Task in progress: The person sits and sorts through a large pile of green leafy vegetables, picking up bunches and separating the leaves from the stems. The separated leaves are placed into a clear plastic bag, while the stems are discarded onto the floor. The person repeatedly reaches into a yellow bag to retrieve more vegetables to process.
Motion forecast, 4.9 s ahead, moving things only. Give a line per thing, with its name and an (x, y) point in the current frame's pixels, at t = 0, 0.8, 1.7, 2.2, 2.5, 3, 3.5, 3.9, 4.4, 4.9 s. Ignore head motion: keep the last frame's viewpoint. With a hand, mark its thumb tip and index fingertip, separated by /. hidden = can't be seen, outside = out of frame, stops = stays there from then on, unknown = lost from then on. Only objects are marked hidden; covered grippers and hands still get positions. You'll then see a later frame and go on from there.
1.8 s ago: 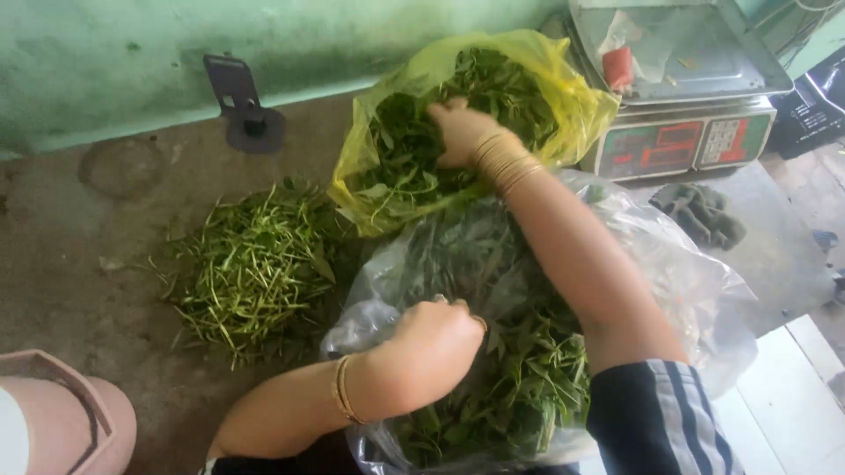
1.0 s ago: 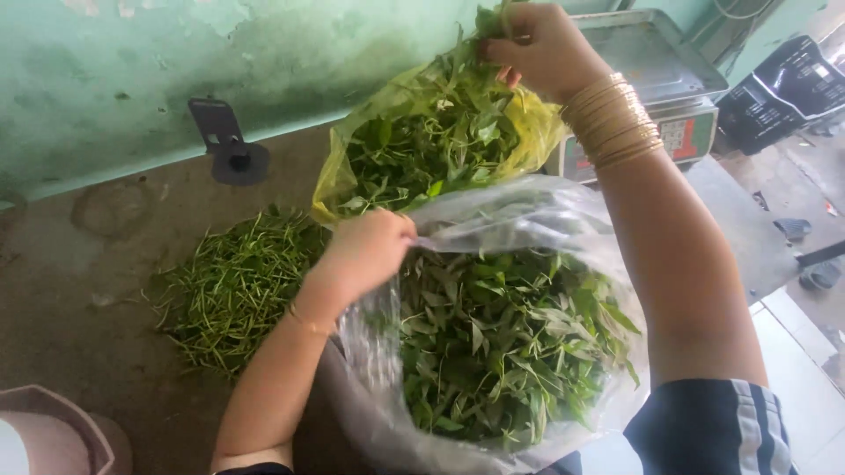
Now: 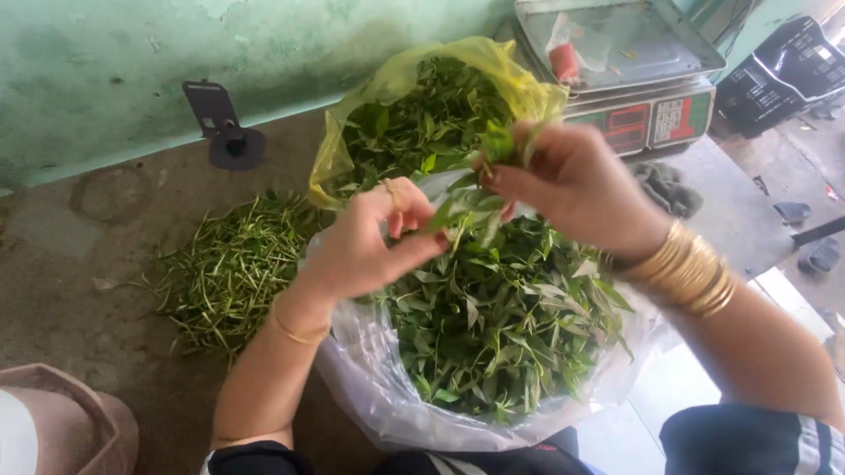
clear plastic bag of leaves: (488, 314) (488, 314) (488, 314) (479, 299) (478, 304) (495, 311) stops
leafy green sprig: (478, 191) (457, 251) hidden hidden hidden hidden hidden hidden hidden hidden
leafy green sprig: hidden hidden hidden hidden hidden (480, 123) (505, 227) (488, 236) (513, 254) (480, 271)
left hand: (446, 241)/(437, 239) (438, 231)/(446, 236) (330, 207)/(341, 193) (411, 323)/(433, 314) (429, 300)/(424, 300) (360, 198)/(359, 161) (472, 271)/(464, 259) (454, 275)/(453, 276) (441, 290)/(437, 291) (444, 304)/(441, 303)
right hand: (495, 172)/(482, 179) (472, 275)/(477, 266) (478, 316)/(472, 310) (403, 120)/(402, 141) (419, 117)/(422, 129) (528, 129)/(520, 125) (530, 257)/(511, 263) (460, 298)/(458, 266) (534, 265)/(523, 255) (491, 278)/(484, 268)

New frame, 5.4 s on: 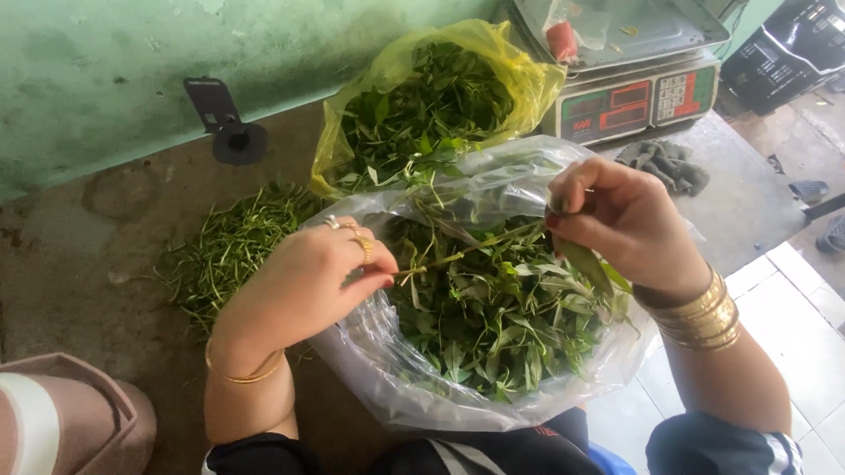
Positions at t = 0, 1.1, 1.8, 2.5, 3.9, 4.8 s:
leafy green sprig: (469, 253) (444, 240) (449, 257) (443, 251) hidden hidden
left hand: (390, 280)/(389, 280) (434, 238)/(430, 238) (429, 232)/(439, 232) (406, 215)/(406, 210) (460, 229)/(465, 206) (391, 191)/(397, 180)
right hand: (556, 223)/(571, 219) (457, 261)/(457, 254) (477, 266)/(482, 260) (489, 273)/(479, 273) (494, 321)/(491, 299) (513, 237)/(502, 231)

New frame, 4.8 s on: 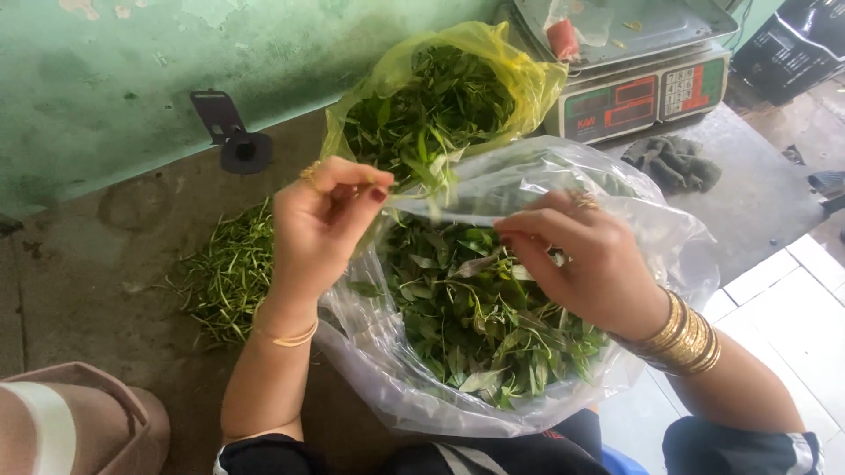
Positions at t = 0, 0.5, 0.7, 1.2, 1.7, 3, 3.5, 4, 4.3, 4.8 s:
small leafy green sprig: (425, 172) (463, 275) (454, 287) (432, 253) hidden hidden hidden hidden hidden hidden
leafy green sprig: hidden hidden hidden hidden hidden (430, 165) (436, 233) (496, 242) (510, 233) (459, 259)
left hand: (385, 195)/(390, 184) (438, 260)/(442, 253) (435, 270)/(433, 261) (426, 244)/(426, 243) (279, 222)/(266, 215) (428, 244)/(433, 198) (442, 249)/(432, 274) (438, 286)/(439, 297) (441, 327)/(446, 244) (445, 274)/(447, 273)
right hand: (508, 237)/(496, 232) (470, 277)/(464, 271) (519, 219)/(501, 226) (446, 244)/(434, 205) (477, 286)/(440, 251) (482, 162)/(460, 163) (432, 268)/(395, 221) (562, 214)/(560, 206) (572, 216)/(572, 213) (475, 262)/(489, 271)

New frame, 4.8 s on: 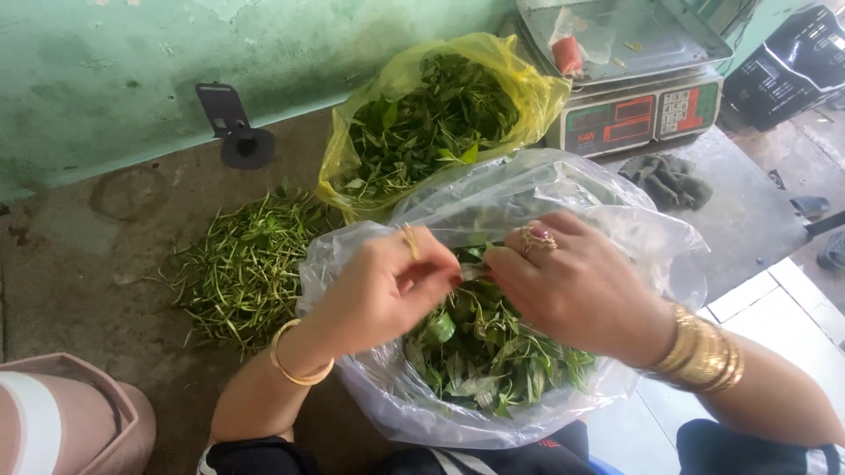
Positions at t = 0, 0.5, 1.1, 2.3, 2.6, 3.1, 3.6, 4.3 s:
bunch of leafy green sprigs: hidden hidden hidden hidden hidden (437, 83) (460, 214) (478, 274)
left hand: (457, 282)/(460, 281) (311, 178)/(323, 185) (340, 187)/(350, 185) (314, 187)/(306, 159) (316, 188)/(309, 161) (317, 188)/(311, 159) (351, 182)/(334, 177) (477, 279)/(486, 253)
right hand: (487, 272)/(501, 281) (452, 296)/(442, 291) (416, 152)/(409, 165) (446, 107)/(415, 98) (458, 139)/(443, 133) (460, 49)/(449, 41) (489, 182)/(476, 174) (511, 278)/(494, 262)

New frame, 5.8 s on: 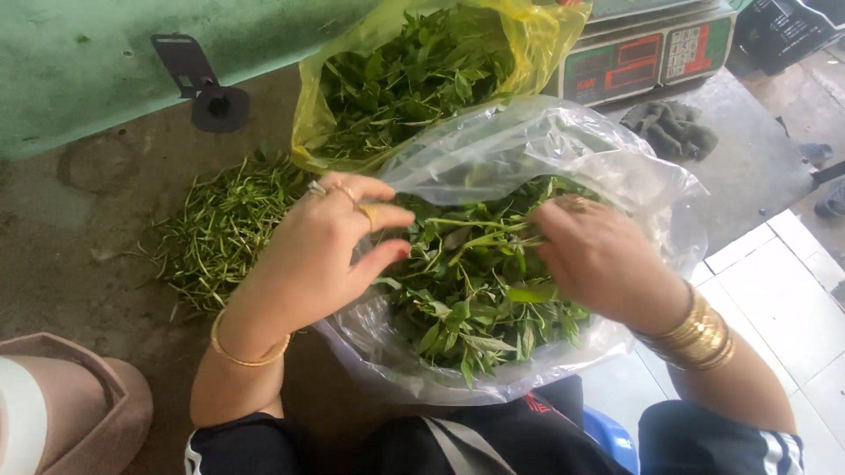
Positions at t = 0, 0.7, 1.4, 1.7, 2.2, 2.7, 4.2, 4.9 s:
bunch of leafy green sprigs: (482, 244) (450, 266) (456, 261) (414, 241) (437, 234) (428, 239) (442, 254) (440, 258)
left hand: (404, 253)/(407, 220) (443, 255)/(423, 283) (388, 250)/(389, 266) (393, 226)/(402, 235) (420, 222)/(417, 227) (391, 189)/(390, 195) (443, 249)/(449, 247) (445, 256)/(442, 263)
right hand: (540, 240)/(540, 247) (462, 238)/(455, 245) (505, 228)/(491, 249) (444, 271)/(437, 272) (452, 246)/(453, 247) (458, 255)/(469, 266) (451, 232)/(446, 222) (465, 241)/(454, 237)

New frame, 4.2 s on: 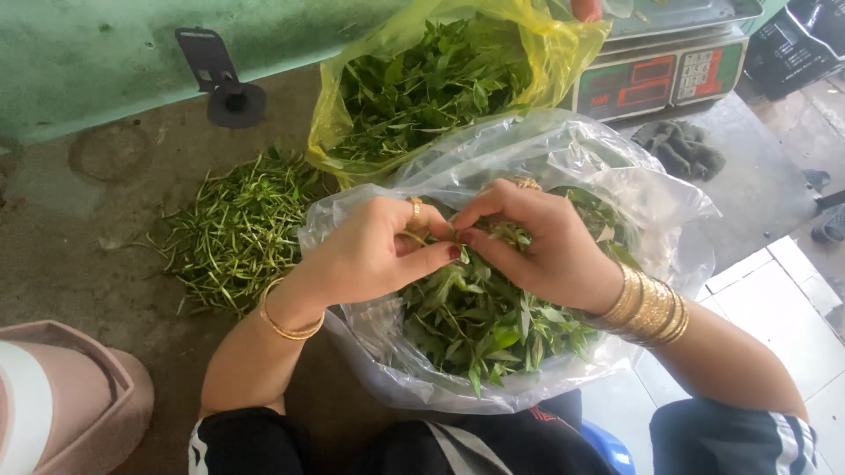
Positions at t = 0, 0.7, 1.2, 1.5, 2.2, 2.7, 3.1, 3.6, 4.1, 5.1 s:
bunch of leafy green sprigs: (456, 257) (453, 262) (423, 270) (436, 258) (334, 200) hidden hidden hidden hidden hidden
leafy green sprig: hidden hidden hidden hidden hidden hidden hidden hidden (431, 135) (449, 173)
left hand: (458, 253)/(462, 251) (459, 260)/(455, 267) (441, 229)/(451, 237) (427, 223)/(439, 230) (330, 171)/(329, 185) (324, 157)/(319, 147) (326, 154)/(354, 144) (303, 144)/(304, 119) (398, 162)/(383, 127) (387, 167)/(386, 151)
right hand: (466, 236)/(463, 226) (479, 246)/(469, 241) (452, 265)/(436, 260) (481, 226)/(467, 233) (500, 217)/(492, 239) (450, 214)/(432, 193) (451, 100)/(455, 84) (448, 83)/(443, 88) (439, 111)/(443, 110) (569, 195)/(566, 179)

